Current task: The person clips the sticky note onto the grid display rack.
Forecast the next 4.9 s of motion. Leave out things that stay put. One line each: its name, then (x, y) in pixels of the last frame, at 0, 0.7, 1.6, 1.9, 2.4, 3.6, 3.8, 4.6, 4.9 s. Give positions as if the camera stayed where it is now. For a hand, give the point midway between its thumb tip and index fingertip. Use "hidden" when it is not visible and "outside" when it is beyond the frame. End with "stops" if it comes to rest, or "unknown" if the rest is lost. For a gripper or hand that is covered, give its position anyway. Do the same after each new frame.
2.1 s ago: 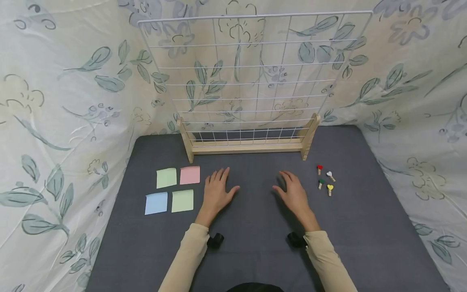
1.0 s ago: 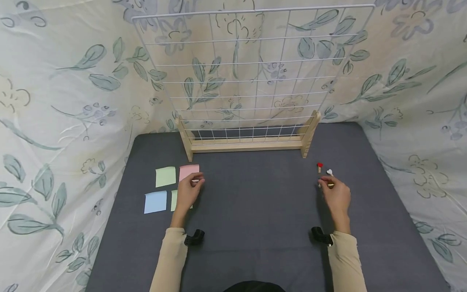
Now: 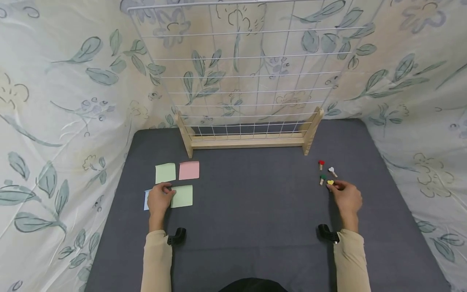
light green sticky note: (182, 196) (189, 193) (204, 180) (207, 176) (208, 171) (201, 146) (201, 142) (193, 121) (191, 115)
yellow heart clothespin: (331, 183) (333, 182) (320, 173) (310, 167) (297, 162) (272, 136) (268, 131) (255, 108) (254, 104)
left hand: (172, 189) (180, 188) (193, 175) (197, 173) (199, 166) (190, 137) (189, 133) (181, 111) (179, 105)
right hand: (335, 184) (337, 183) (322, 172) (311, 166) (298, 160) (272, 133) (267, 128) (255, 106) (253, 101)

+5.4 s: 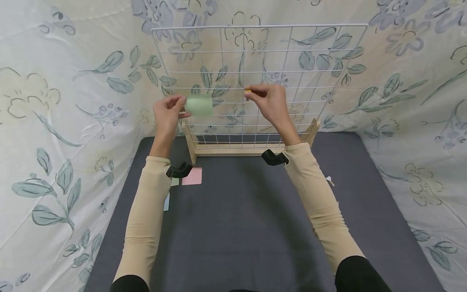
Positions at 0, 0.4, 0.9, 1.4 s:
light green sticky note: (198, 106) (198, 93) (196, 80) (193, 64)
yellow heart clothespin: (248, 93) (239, 78) (226, 56) (198, 22)
left hand: (187, 96) (184, 83) (183, 70) (179, 53)
right hand: (246, 91) (236, 74) (222, 52) (195, 19)

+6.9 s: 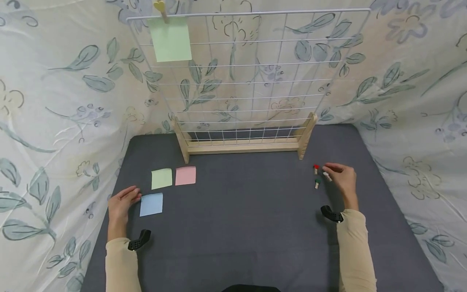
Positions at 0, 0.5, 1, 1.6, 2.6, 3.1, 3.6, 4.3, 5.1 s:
blue sticky note: (151, 204) (151, 204) (153, 205) (160, 199) (175, 192) (185, 186) (197, 179) (210, 172) (218, 157)
white heart clothespin: (327, 175) (326, 174) (328, 176) (335, 176) (333, 178) (331, 171) (316, 161) (292, 155) (271, 141)
left hand: (137, 188) (140, 198) (142, 200) (146, 195) (161, 186) (171, 180) (184, 171) (199, 165) (207, 147)
right hand: (327, 166) (331, 175) (329, 174) (336, 173) (333, 175) (332, 169) (316, 158) (290, 152) (269, 137)

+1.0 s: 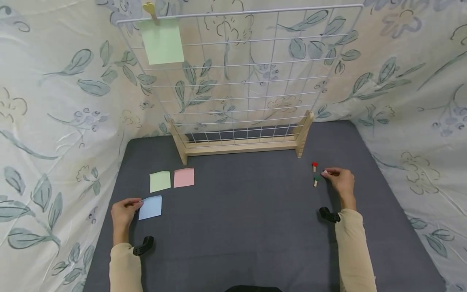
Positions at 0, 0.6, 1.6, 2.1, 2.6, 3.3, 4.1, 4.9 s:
blue sticky note: (150, 208) (157, 202) (172, 195) (182, 188) (194, 181) (206, 173) (214, 158) (216, 138)
white heart clothespin: (325, 174) (333, 174) (331, 175) (329, 169) (313, 159) (288, 154) (266, 141) (256, 114)
left hand: (141, 203) (144, 198) (159, 189) (169, 182) (182, 173) (196, 166) (204, 148) (205, 127)
right hand: (328, 172) (334, 171) (332, 173) (330, 166) (314, 156) (288, 151) (265, 137) (254, 110)

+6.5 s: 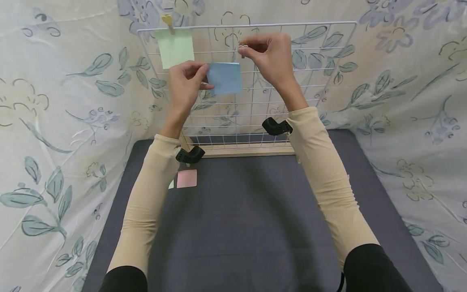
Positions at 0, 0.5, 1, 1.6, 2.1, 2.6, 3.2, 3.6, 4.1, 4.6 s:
blue sticky note: (225, 79) (221, 56) (222, 53) (224, 49) stops
white heart clothespin: (242, 49) (230, 18) (222, 16) (221, 19) stops
left hand: (210, 65) (206, 40) (207, 35) (209, 31) (208, 31) (206, 39) (214, 62) (212, 80) (202, 100) (192, 120)
right hand: (241, 44) (229, 11) (220, 7) (219, 11) (220, 15) (236, 12) (242, 58) (249, 72) (267, 87) (289, 114)

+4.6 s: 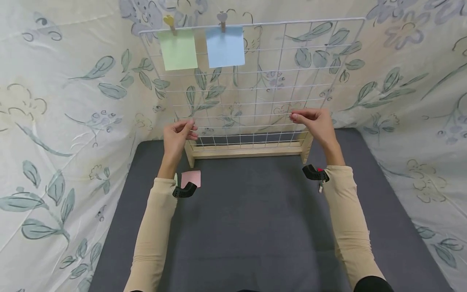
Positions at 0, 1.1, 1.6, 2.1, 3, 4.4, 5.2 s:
light green sticky note: (174, 180) (174, 180) (174, 180) (174, 180) (174, 171) (184, 165) (213, 162)
green heart clothespin: (321, 186) (321, 186) (321, 186) (321, 186) (319, 185) (316, 187) (314, 179)
left hand: (195, 121) (185, 155) (168, 176) (156, 178) (159, 178) (163, 179) (191, 166)
right hand: (294, 114) (314, 153) (324, 174) (327, 184) (323, 183) (317, 187) (315, 178)

